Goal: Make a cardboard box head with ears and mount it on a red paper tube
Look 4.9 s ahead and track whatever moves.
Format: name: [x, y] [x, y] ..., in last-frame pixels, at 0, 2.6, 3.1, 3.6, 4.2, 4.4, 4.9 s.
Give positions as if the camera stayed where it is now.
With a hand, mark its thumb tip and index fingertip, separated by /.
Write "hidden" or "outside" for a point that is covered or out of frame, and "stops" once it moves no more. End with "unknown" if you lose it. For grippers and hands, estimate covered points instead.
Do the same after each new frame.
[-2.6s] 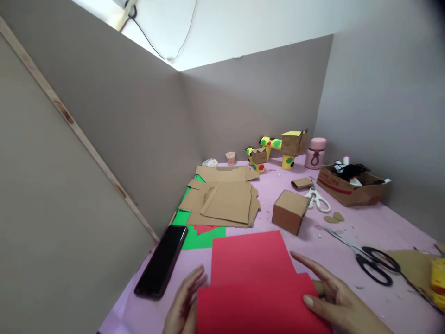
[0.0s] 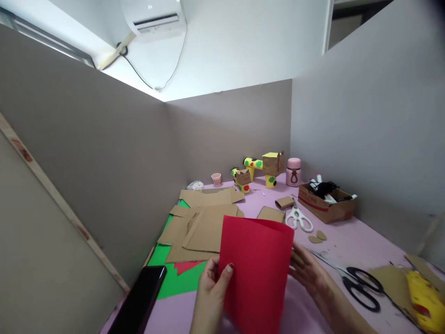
red paper sheet: [255, 271] [288, 284] [278, 276] [275, 279] [279, 292] [279, 294] [273, 296]
right hand: [311, 264]/[286, 237] [305, 329]/[270, 278] [307, 294]/[285, 273] [295, 291]/[281, 276] [294, 303]/[276, 285] [293, 301]/[275, 288] [295, 291]/[281, 289]

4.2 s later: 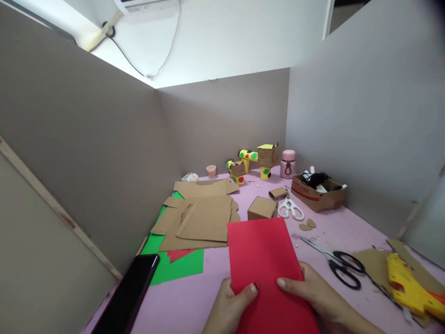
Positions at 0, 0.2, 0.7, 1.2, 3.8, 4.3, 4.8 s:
red paper sheet: [268, 275] [267, 276] [261, 279] [260, 279] [286, 327] [283, 320] [285, 319]
left hand: [258, 286]/[265, 274] [258, 282]/[264, 272] [249, 276]/[257, 268] [247, 281]/[256, 272] outside/[248, 285] [252, 321]/[245, 287] [251, 307]/[250, 292]
right hand: [280, 283]/[265, 269] [280, 282]/[264, 271] [282, 273]/[270, 272] [283, 284]/[269, 280] unknown

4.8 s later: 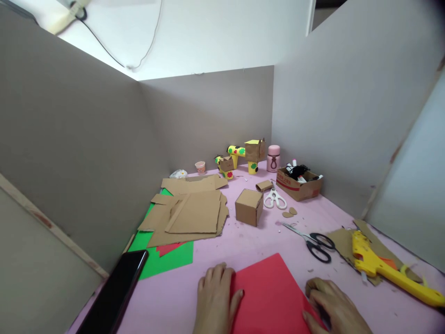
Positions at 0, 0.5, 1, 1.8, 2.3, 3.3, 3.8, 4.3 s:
red paper sheet: [268, 297] [265, 301] [266, 304] [263, 324] [269, 309] [270, 268] [277, 283] [284, 300]
left hand: [238, 289]/[237, 277] [257, 325]/[249, 279] [262, 330]/[250, 279] outside [235, 303]/[236, 290] [246, 294]/[251, 295] unknown
right hand: [307, 311]/[311, 319] [309, 306]/[308, 297] outside/[272, 329] outside/[311, 327] [285, 278]/[292, 279] [316, 266]/[299, 241] unknown

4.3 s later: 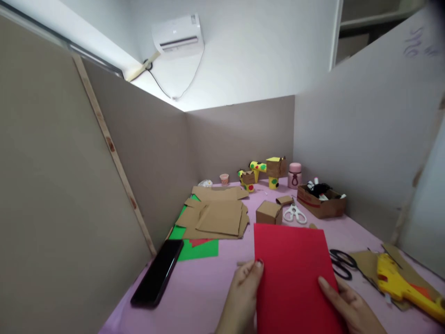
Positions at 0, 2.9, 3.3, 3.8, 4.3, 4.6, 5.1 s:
red paper sheet: [295, 278] [280, 289] [276, 292] [281, 313] [276, 307] [279, 307] [281, 312]
left hand: [265, 255]/[277, 259] [239, 264]/[234, 280] [234, 252]/[233, 263] [239, 278]/[235, 269] outside/[303, 329] outside/[303, 331] outside
right hand: [318, 274]/[303, 260] [311, 282]/[296, 279] [303, 282]/[293, 285] [297, 285]/[291, 289] [307, 299]/[301, 273] outside/[276, 327] outside

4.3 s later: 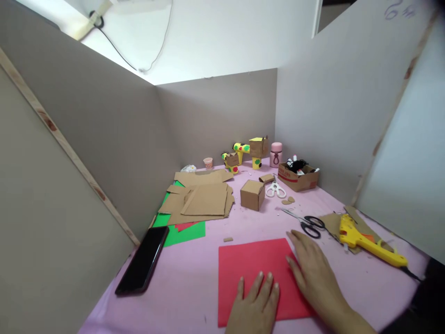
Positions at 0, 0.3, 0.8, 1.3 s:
left hand: [274, 311]/[281, 287] [266, 314]/[282, 287] outside/[250, 314] outside/[231, 319]
right hand: [285, 263]/[279, 242] [281, 314]/[259, 290] outside/[311, 301] outside/[253, 319]

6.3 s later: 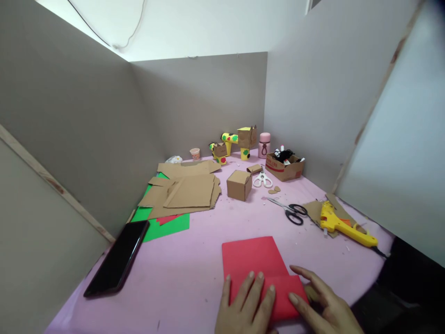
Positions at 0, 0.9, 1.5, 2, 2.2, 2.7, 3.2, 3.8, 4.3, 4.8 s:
red paper sheet: [259, 276] [255, 260] [257, 253] [254, 251] [256, 253] [243, 221] [217, 191] [220, 197] [218, 195] [216, 197]
small cardboard cube box: [239, 185] [239, 185] [239, 185] [239, 185] [239, 185] [239, 185] [236, 185] [218, 164] [231, 155] [234, 182]
right hand: [292, 295]/[288, 268] [272, 277]/[264, 261] [264, 267]/[259, 247] [259, 242]/[260, 241] [260, 244]/[260, 236] [238, 212]/[232, 214] [235, 190]/[253, 171] [222, 165]/[235, 144] [230, 160]/[253, 140] [231, 186]/[251, 168]

